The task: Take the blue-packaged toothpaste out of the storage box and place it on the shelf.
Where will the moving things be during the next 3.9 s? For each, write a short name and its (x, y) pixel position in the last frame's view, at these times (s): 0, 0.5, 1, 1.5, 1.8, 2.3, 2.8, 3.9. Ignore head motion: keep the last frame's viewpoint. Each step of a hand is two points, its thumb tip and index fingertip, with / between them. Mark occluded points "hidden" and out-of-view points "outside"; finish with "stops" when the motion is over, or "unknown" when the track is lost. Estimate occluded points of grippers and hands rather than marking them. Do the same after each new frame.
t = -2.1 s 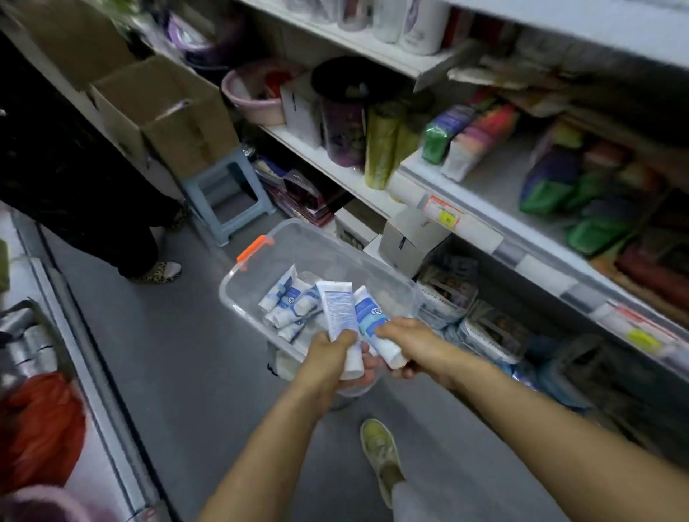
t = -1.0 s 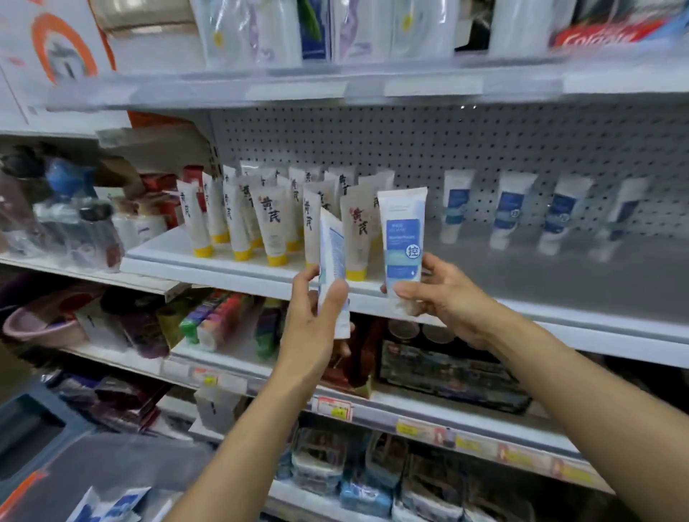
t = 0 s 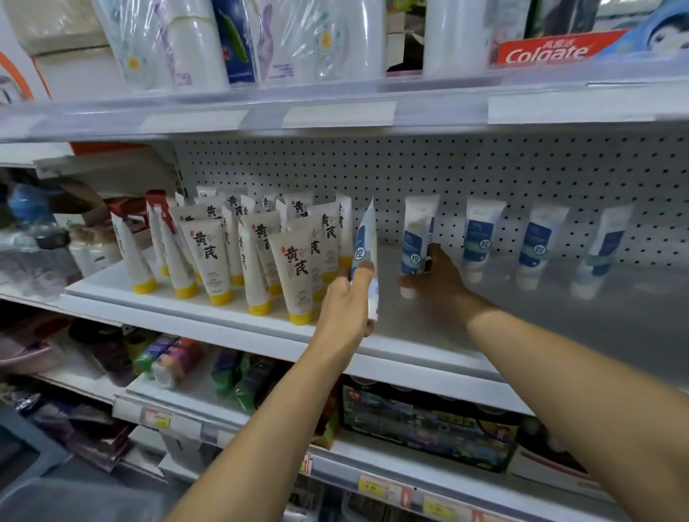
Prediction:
blue and white toothpaste tube: (366, 258) (368, 268) (438, 252) (479, 255) stops
left hand: (367, 261)/(370, 290) (394, 287)/(388, 292) (443, 278)/(433, 254) (408, 280)/(406, 273) (406, 280)/(403, 271) (321, 362)/(319, 335) outside/(35, 502) outside
right hand: (399, 279)/(413, 256) (411, 285)/(417, 269) (418, 297)/(435, 280) (462, 289)/(470, 270) (463, 291)/(482, 275) (395, 358)/(403, 327) (119, 509)/(135, 481) outside

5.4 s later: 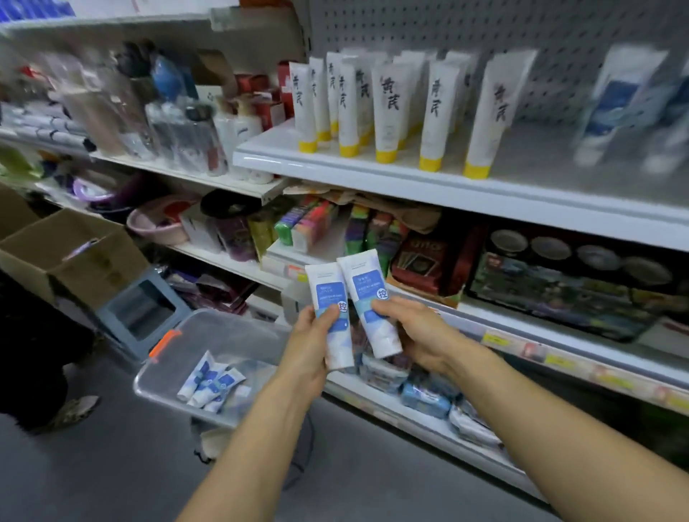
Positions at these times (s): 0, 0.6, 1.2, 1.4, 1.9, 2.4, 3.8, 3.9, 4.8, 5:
blue and white toothpaste tube: (370, 301) (684, 205) outside outside outside outside stops
blue and white toothpaste tube: (332, 314) (573, 222) (675, 158) (676, 149) (681, 145) outside outside stops
left hand: (339, 309)/(338, 306) (637, 219)/(598, 207) outside outside outside outside outside outside (218, 345)/(213, 339) (180, 353)/(182, 354)
right hand: (370, 307)/(360, 304) outside outside outside outside outside outside outside (295, 329)/(302, 319) (253, 348)/(259, 341)

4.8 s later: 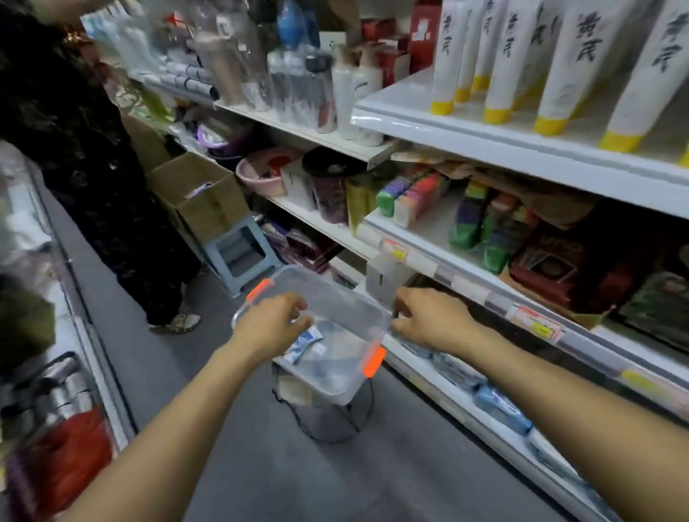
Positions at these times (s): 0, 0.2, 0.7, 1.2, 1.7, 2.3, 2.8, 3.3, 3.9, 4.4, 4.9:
blue and white toothpaste tube: hidden hidden hidden (303, 328) (307, 333) (322, 335) (446, 344) outside outside outside outside
blue and white toothpaste tube: hidden hidden hidden hidden (286, 326) (294, 329) (388, 343) outside outside outside outside
left hand: (310, 316)/(306, 307) (273, 312)/(273, 312) (274, 310)/(269, 313) (288, 327)/(277, 329) (291, 336)/(282, 336) (298, 330)/(302, 336) (397, 344)/(398, 347) outside outside outside outside
right hand: (390, 317)/(397, 308) (340, 323)/(345, 317) (300, 330)/(300, 328) (285, 339)/(292, 354) (300, 350)/(303, 342) (329, 331)/(321, 338) (432, 367)/(429, 342) outside outside outside outside

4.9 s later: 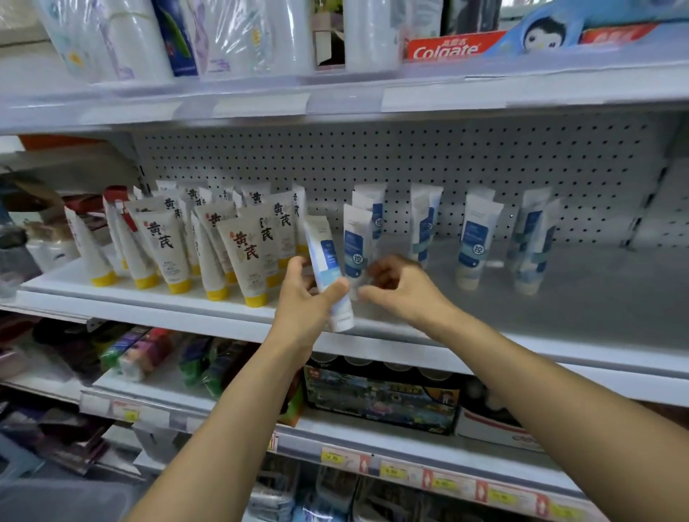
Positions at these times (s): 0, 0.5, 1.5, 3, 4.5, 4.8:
blue and white toothpaste tube: (328, 271) (384, 262) (410, 255) stops
left hand: (345, 277)/(327, 262) (387, 272)/(369, 261) (360, 305)/(354, 301) outside outside outside
right hand: (357, 292)/(367, 277) (376, 304)/(391, 288) (415, 299)/(434, 284) outside outside outside

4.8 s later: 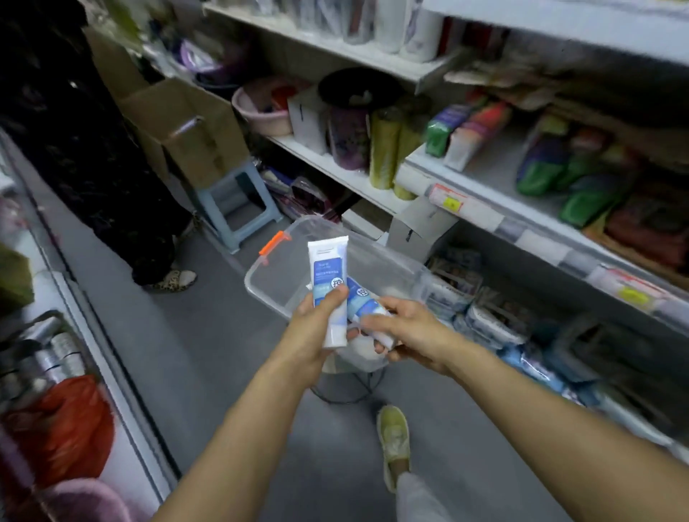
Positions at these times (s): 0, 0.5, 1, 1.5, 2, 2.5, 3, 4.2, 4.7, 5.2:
blue and white toothpaste tube: (367, 310) (678, 361) hidden hidden hidden hidden hidden hidden hidden hidden
blue and white toothpaste tube: (329, 288) (638, 304) hidden hidden hidden hidden hidden hidden hidden hidden
left hand: (348, 290)/(354, 285) (680, 315)/(651, 293) unknown
right hand: (359, 323)/(360, 318) (661, 415)/(659, 373) unknown

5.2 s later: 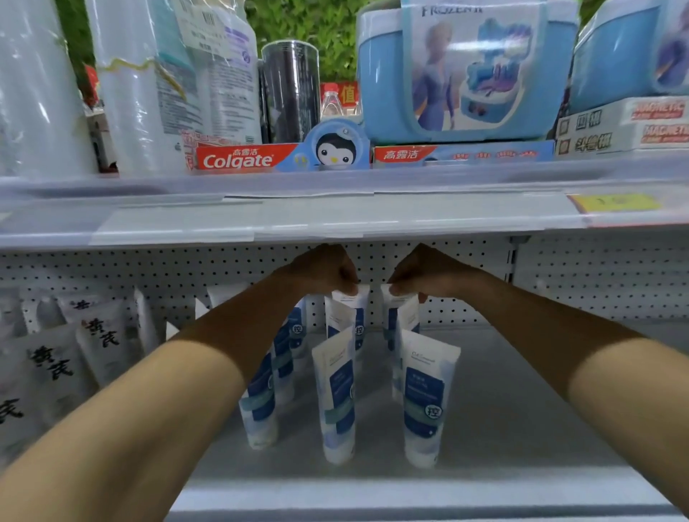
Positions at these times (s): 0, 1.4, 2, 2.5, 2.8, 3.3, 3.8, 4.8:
blue and white toothpaste tube: (339, 319) (344, 319) (363, 344) (364, 343) (374, 355) stops
blue and white toothpaste tube: (407, 323) (409, 320) (398, 340) (399, 339) (420, 354) stops
blue and white toothpaste tube: (336, 396) (336, 396) (336, 396) (336, 396) (336, 396) (336, 396) (348, 386) (362, 377)
blue and white toothpaste tube: (425, 398) (425, 398) (425, 398) (425, 398) (425, 398) (425, 398) (421, 386) (412, 373)
blue and white toothpaste tube: (353, 312) (364, 295) stops
blue and white toothpaste tube: (394, 312) (398, 293) stops
left hand: (356, 292)/(355, 288) (336, 319)/(358, 310) (368, 324)/(367, 313) (368, 323)/(368, 309) (362, 290)/(365, 279) (363, 332)/(326, 278) (364, 429)/(349, 389) (367, 412)/(338, 381)
right hand: (393, 291)/(391, 291) (416, 318)/(394, 303) (389, 324)/(394, 316) (388, 324)/(391, 315) (394, 303)/(393, 292) (414, 335)/(407, 316) (414, 437)/(414, 400) (411, 413)/(432, 375)

